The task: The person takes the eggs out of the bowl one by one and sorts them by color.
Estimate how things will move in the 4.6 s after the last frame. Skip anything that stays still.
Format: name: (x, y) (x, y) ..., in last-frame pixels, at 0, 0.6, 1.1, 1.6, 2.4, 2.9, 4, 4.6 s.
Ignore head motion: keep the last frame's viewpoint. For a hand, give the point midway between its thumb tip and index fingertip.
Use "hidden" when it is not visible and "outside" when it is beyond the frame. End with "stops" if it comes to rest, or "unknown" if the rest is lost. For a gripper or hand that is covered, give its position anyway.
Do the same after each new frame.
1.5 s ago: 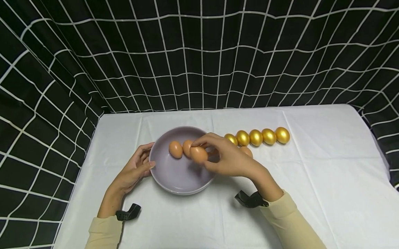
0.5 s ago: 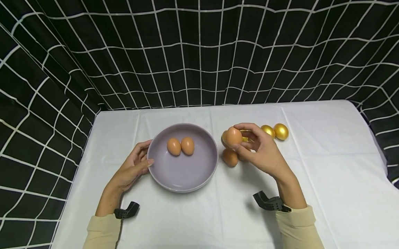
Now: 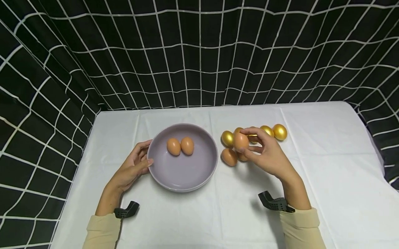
brown egg: (241, 142) (245, 146) (253, 145) (257, 147) (256, 150) (255, 150) hidden (255, 149)
right hand: (245, 140) (249, 142) (256, 141) (258, 144) (257, 147) (257, 146) (232, 133) (198, 134)

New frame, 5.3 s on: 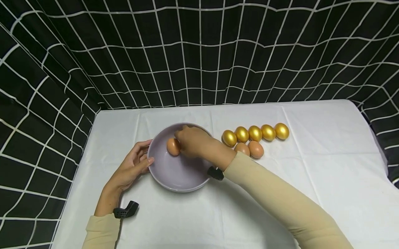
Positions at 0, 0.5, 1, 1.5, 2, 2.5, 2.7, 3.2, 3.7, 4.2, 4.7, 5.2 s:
brown egg: (182, 147) (178, 149) (181, 145) (184, 142) (188, 138) (194, 137) (200, 139) (216, 138) (234, 135) (253, 132) (265, 135) (271, 141)
right hand: (191, 143) (187, 145) (186, 145) (187, 145) (196, 137) (202, 137) (208, 137) (223, 137) (240, 133) (256, 130) (267, 133) (271, 137)

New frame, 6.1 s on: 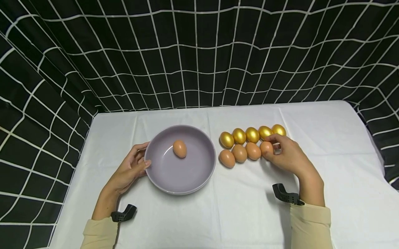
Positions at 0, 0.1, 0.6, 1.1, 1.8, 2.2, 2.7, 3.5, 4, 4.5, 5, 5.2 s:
brown egg: (180, 149) (180, 149) (180, 149) (180, 149) (180, 149) (180, 149) hidden hidden (173, 154) (182, 149) (199, 147) (206, 147)
right hand: (266, 145) (266, 145) (269, 143) (250, 136) (198, 135) (184, 146) (180, 146) (180, 147) (181, 149) (192, 144) (206, 141) (213, 141)

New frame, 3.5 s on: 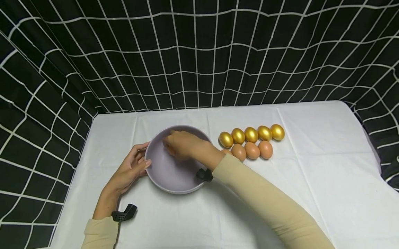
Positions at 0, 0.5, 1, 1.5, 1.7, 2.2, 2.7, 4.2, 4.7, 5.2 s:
brown egg: hidden (173, 150) (183, 144) (199, 141) (205, 142) (223, 140) (239, 137) (279, 138) (281, 143) (280, 147)
right hand: (180, 147) (180, 149) (191, 144) (206, 141) (212, 141) (228, 139) (243, 135) (278, 135) (280, 138) (278, 142)

